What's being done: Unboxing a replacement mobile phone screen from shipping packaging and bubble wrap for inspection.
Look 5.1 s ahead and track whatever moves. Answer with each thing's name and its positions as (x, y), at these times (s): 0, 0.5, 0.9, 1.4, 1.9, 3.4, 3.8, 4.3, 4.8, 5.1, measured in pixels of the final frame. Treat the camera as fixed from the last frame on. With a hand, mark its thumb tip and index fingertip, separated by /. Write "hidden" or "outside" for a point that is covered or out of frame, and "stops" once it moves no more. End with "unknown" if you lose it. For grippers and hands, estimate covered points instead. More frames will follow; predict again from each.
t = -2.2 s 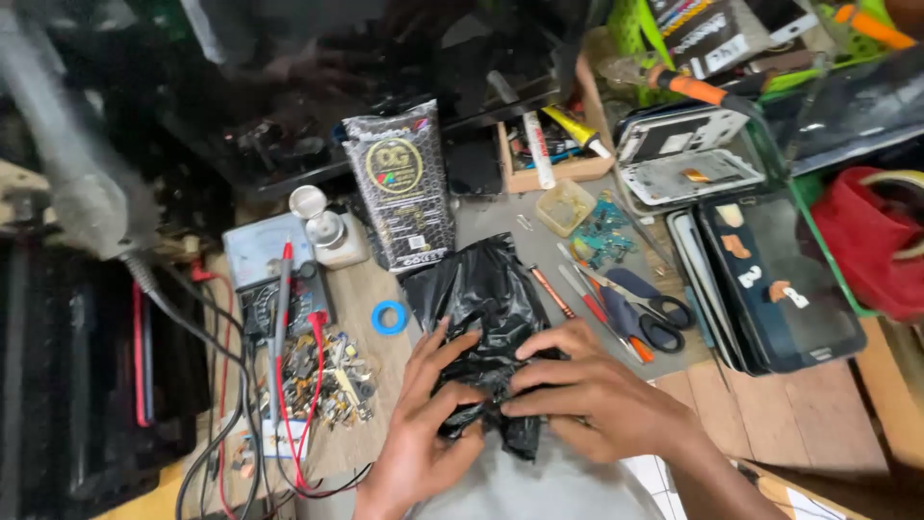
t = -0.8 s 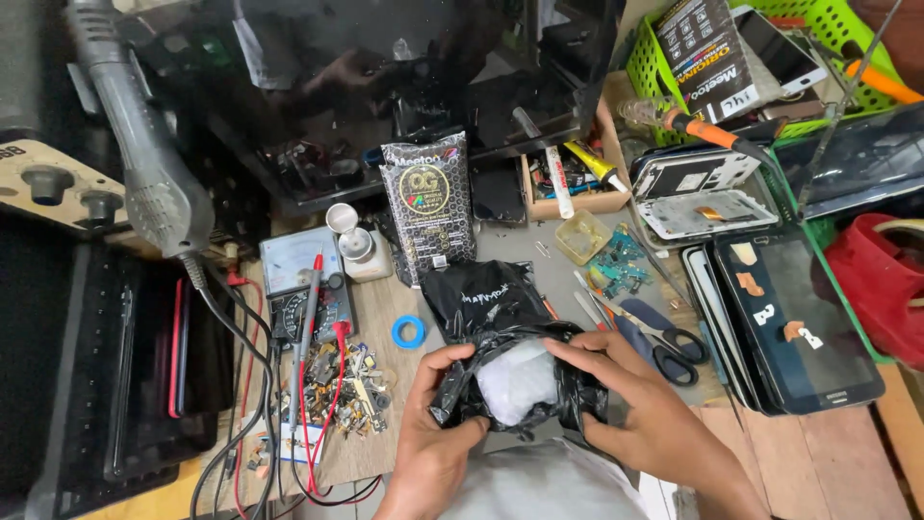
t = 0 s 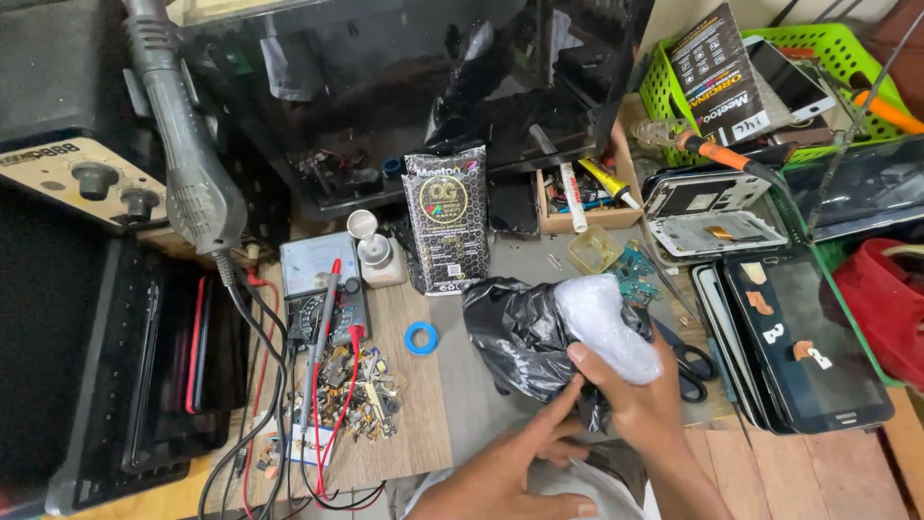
black plastic shipping bag: (520, 339) (548, 368) (548, 379) (544, 381) (551, 381) (519, 375) (541, 388) (535, 396) (530, 378) (541, 374)
bubble-wrapped phone screen: (603, 326) (565, 302) (559, 301) (559, 297) (563, 298) (567, 310) (568, 319) (544, 337) (470, 324) (366, 338)
white paper slip: hidden (546, 327) (538, 329) (538, 328) (541, 331) (206, 353) (268, 325) (263, 378) stops
left hand: (585, 506)/(571, 378) (523, 348)/(504, 299) (507, 360)/(491, 296) (495, 371)/(488, 294) (499, 373)/(492, 295) (181, 400)/(159, 405) (239, 400)/(256, 339) (417, 381)/(396, 335) (453, 343)/(429, 305) (356, 356)/(296, 321)
right hand: (577, 350)/(590, 320) (550, 350)/(576, 251) (543, 357)/(567, 247) (550, 334)/(549, 282) (558, 334)/(557, 273) (570, 340)/(577, 274) (577, 349)/(583, 283) (541, 376)/(537, 311) (540, 388)/(539, 310) (573, 378)/(541, 321)

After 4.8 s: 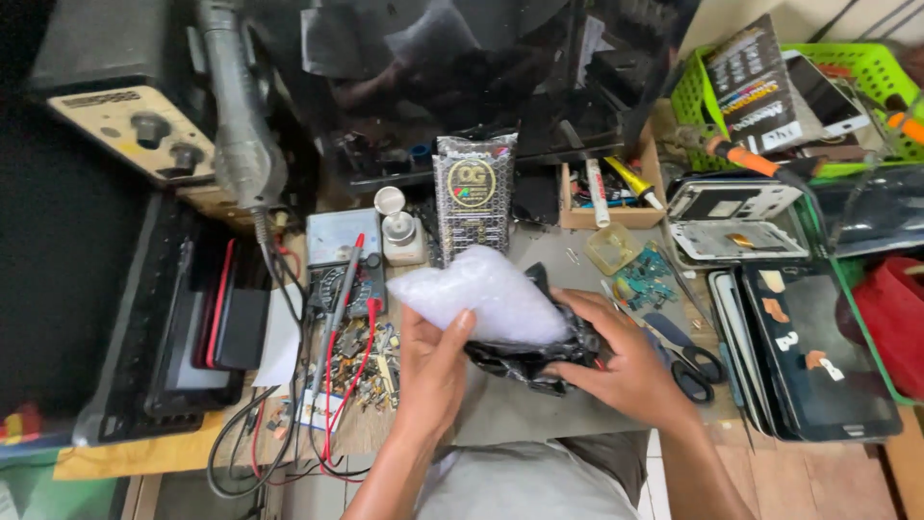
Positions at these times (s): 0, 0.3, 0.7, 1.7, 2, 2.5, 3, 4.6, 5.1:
black plastic shipping bag: (537, 358) (548, 355) (542, 309) (330, 386) outside outside (8, 467) hidden hidden
bubble-wrapped phone screen: (484, 300) (383, 306) (512, 378) (556, 323) (564, 313) (564, 309) (553, 304) (541, 316) (519, 333)
left hand: (466, 316)/(445, 279) (372, 320)/(317, 282) (488, 358)/(502, 316) (324, 417)/(288, 378) outside outside (32, 474)/outside outside (523, 328)/(520, 300)
right hand: (547, 369)/(551, 293) (579, 362)/(552, 304) (583, 339)/(567, 309) unknown

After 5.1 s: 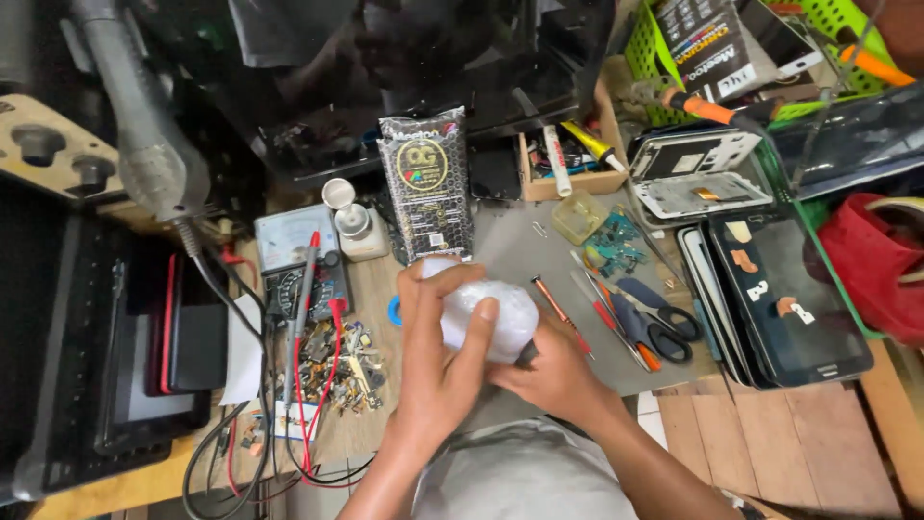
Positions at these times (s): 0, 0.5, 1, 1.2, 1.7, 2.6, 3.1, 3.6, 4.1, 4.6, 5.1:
bubble-wrapped phone screen: (484, 313) (460, 342) (456, 364) (456, 366) (455, 380) (408, 350) (431, 328) (464, 338) (480, 348) (470, 341) (437, 334)
copper-red precision screwdriver: (563, 318) (563, 318) (561, 303) (556, 312) (502, 367) stops
black-handled scissors: (654, 321) (654, 321) (654, 321) (654, 321) (645, 315) (620, 327) (588, 325) (661, 320) (656, 314) (657, 322) (657, 322)
left hand: (481, 309)/(477, 280) (483, 344)/(464, 307) (458, 383)/(450, 338) (462, 373)/(444, 356) (462, 401)/(463, 314) (422, 379)/(397, 309) (361, 311)/(378, 276) (413, 320)/(398, 287) (430, 316)/(418, 294) (443, 330)/(440, 295) (446, 353)/(435, 311)
right hand: (479, 367)/(494, 306) (638, 325)/(634, 306) (553, 336)/(549, 322) (550, 354)/(542, 337) (677, 348)/(645, 303) (637, 364)/(620, 319) (615, 347)/(593, 314) (672, 353)/(671, 323) (667, 344)/(661, 319) (494, 354)/(486, 312) (476, 341)/(473, 302)

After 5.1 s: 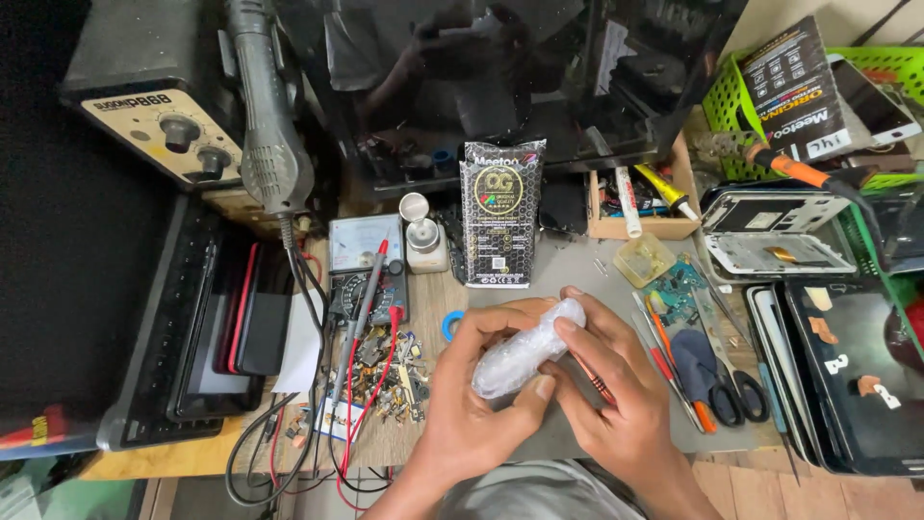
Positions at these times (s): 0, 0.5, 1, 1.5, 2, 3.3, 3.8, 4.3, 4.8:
bubble-wrapped phone screen: (524, 351) (519, 347) (528, 343) (532, 353) (554, 359) (544, 349) (543, 337) (564, 349) (564, 352)
left hand: (539, 371)/(531, 328) (507, 363)/(524, 322) (518, 353)/(532, 304) (523, 361)/(536, 330) (537, 369)/(548, 343) (529, 352)/(539, 337) (528, 334)/(515, 345) (554, 354)/(549, 345) (579, 361)/(566, 348)
right hand: (553, 364)/(563, 325) (549, 369)/(543, 344) (553, 366)/(547, 338) (552, 382)/(546, 351) (569, 388)/(564, 367) (559, 373)/(547, 352) (562, 365)/(557, 344) (574, 391)/(609, 344) (737, 408)/(737, 380)

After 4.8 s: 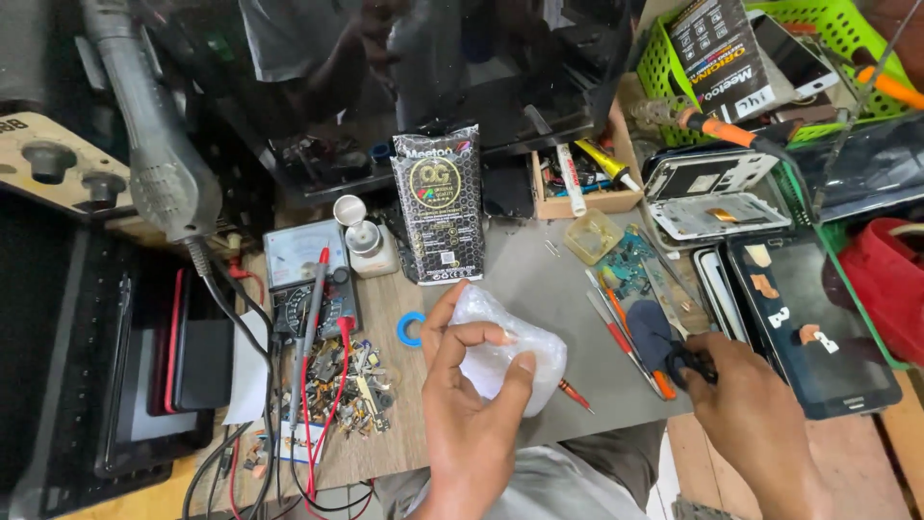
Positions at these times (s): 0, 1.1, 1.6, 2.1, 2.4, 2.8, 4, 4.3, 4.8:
bubble-wrapped phone screen: (508, 351) (519, 340) (522, 344) (523, 340) (523, 343) (522, 344) (500, 345) (494, 348) (550, 347)
black-handled scissors: (683, 347) (674, 425) (692, 428) (697, 422) (673, 413) (659, 411) (698, 369) (689, 379) (688, 358)
left hand: (524, 359)/(509, 347) (549, 357)/(531, 339) (555, 369)/(540, 344) (552, 364)/(538, 337) (551, 370)/(536, 340) (550, 368)/(534, 341) (489, 335)/(418, 293) (432, 309)/(433, 274) (459, 342)/(501, 333)
right hand: (691, 376)/(689, 348) (709, 458)/(669, 405) (732, 474)/(687, 408) (755, 457)/(699, 401) (695, 452)/(659, 392) (679, 432)/(638, 389) (698, 385)/(704, 363) (692, 381)/(696, 357) (596, 388)/(610, 353)

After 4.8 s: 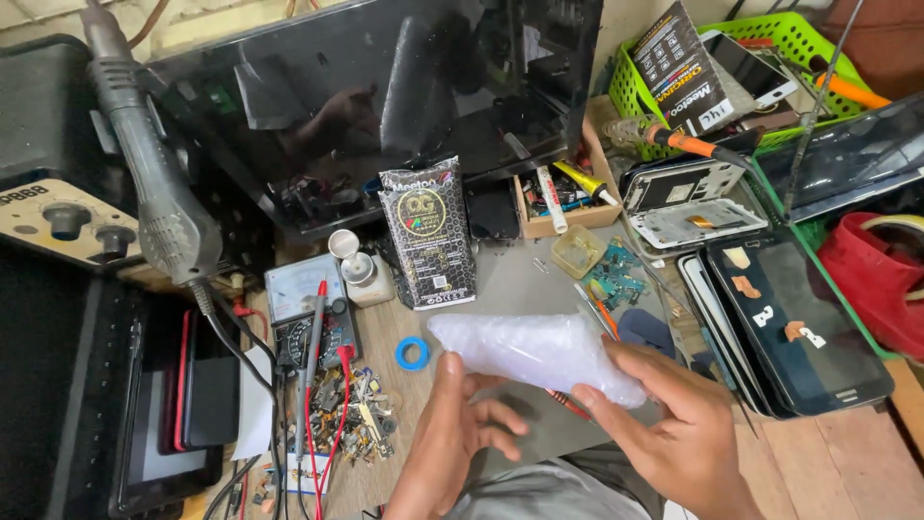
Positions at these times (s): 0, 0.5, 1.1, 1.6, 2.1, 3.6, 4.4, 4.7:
bubble-wrapped phone screen: (537, 355) (509, 368) (517, 386) (523, 394) (525, 406) (545, 409) (531, 400) (522, 402)
black-handled scissors: (669, 355) (648, 316) (648, 316) (648, 316) (648, 316) hidden hidden hidden
left hand: (450, 356)/(493, 346) (505, 417)/(516, 354) (508, 395)/(508, 377) (516, 421)/(533, 390) (512, 435)/(516, 416) (565, 435)/(536, 403) (562, 422)/(539, 404) (547, 419)/(517, 412)
right hand: (582, 391)/(592, 356) (529, 406)/(526, 358) (555, 428)/(541, 381) (572, 419)/(572, 404) (573, 432)/(570, 414) (578, 410)/(561, 401) (577, 408)/(562, 397) (581, 414)/(530, 412)

